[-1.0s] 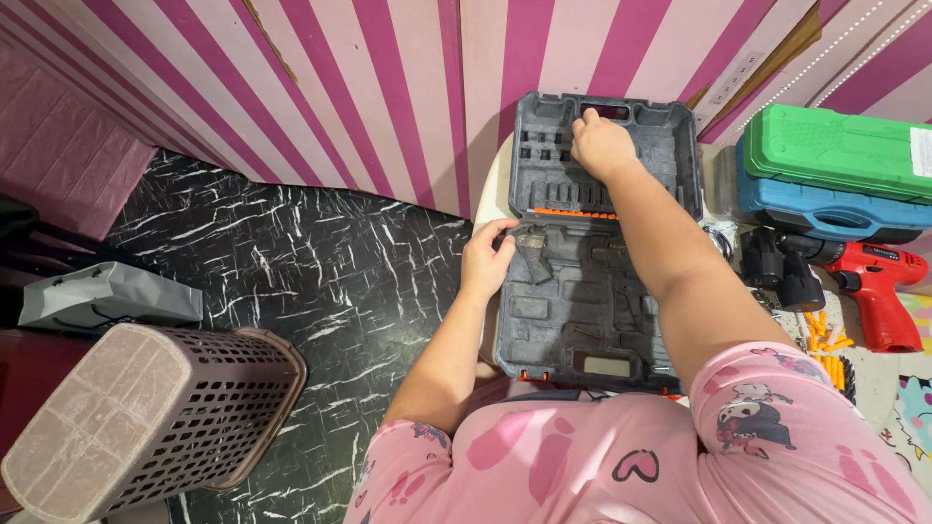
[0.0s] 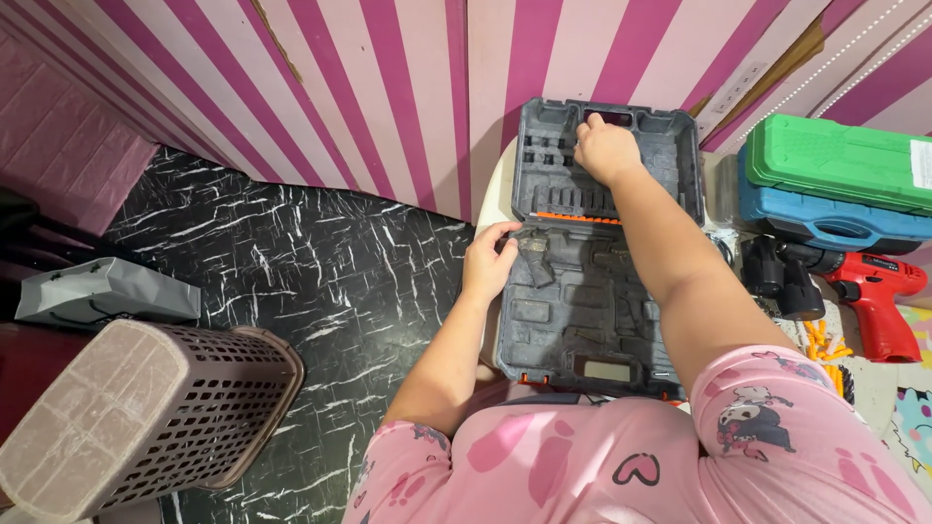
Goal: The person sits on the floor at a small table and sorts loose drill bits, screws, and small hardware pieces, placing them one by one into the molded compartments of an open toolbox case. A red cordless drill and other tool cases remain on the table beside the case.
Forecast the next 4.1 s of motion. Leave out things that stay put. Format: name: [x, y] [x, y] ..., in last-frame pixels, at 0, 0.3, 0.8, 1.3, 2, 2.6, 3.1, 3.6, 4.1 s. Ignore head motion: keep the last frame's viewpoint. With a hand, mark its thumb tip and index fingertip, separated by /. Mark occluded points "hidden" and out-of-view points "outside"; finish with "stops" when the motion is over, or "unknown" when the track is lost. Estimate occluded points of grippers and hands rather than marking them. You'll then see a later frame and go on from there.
small silver metal socket: hidden hidden hidden hidden [802, 409] [784, 320] [605, 163] [585, 143] hidden
right hand: [579, 149]/[586, 139] [588, 137]/[594, 136] [568, 163]/[570, 152] [752, 245]/[752, 228] [801, 421]/[811, 412] [783, 331]/[789, 319] [607, 171]/[604, 158] [590, 152]/[585, 142] [591, 151]/[594, 140]

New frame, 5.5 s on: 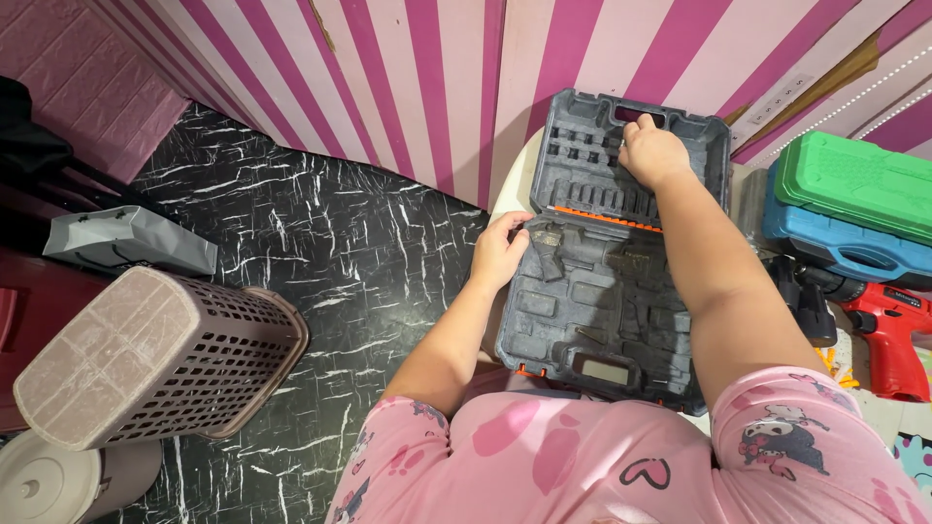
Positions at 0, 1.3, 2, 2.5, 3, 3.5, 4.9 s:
small silver metal socket: hidden [624, 140] [635, 139] [644, 138] [822, 279] [833, 447] [805, 447]
right hand: [623, 150]/[634, 137] [620, 147]/[626, 141] [633, 132]/[636, 136] [642, 140]/[651, 137] [831, 286]/[824, 294] [848, 456]/[852, 451] [807, 450]/[817, 443]

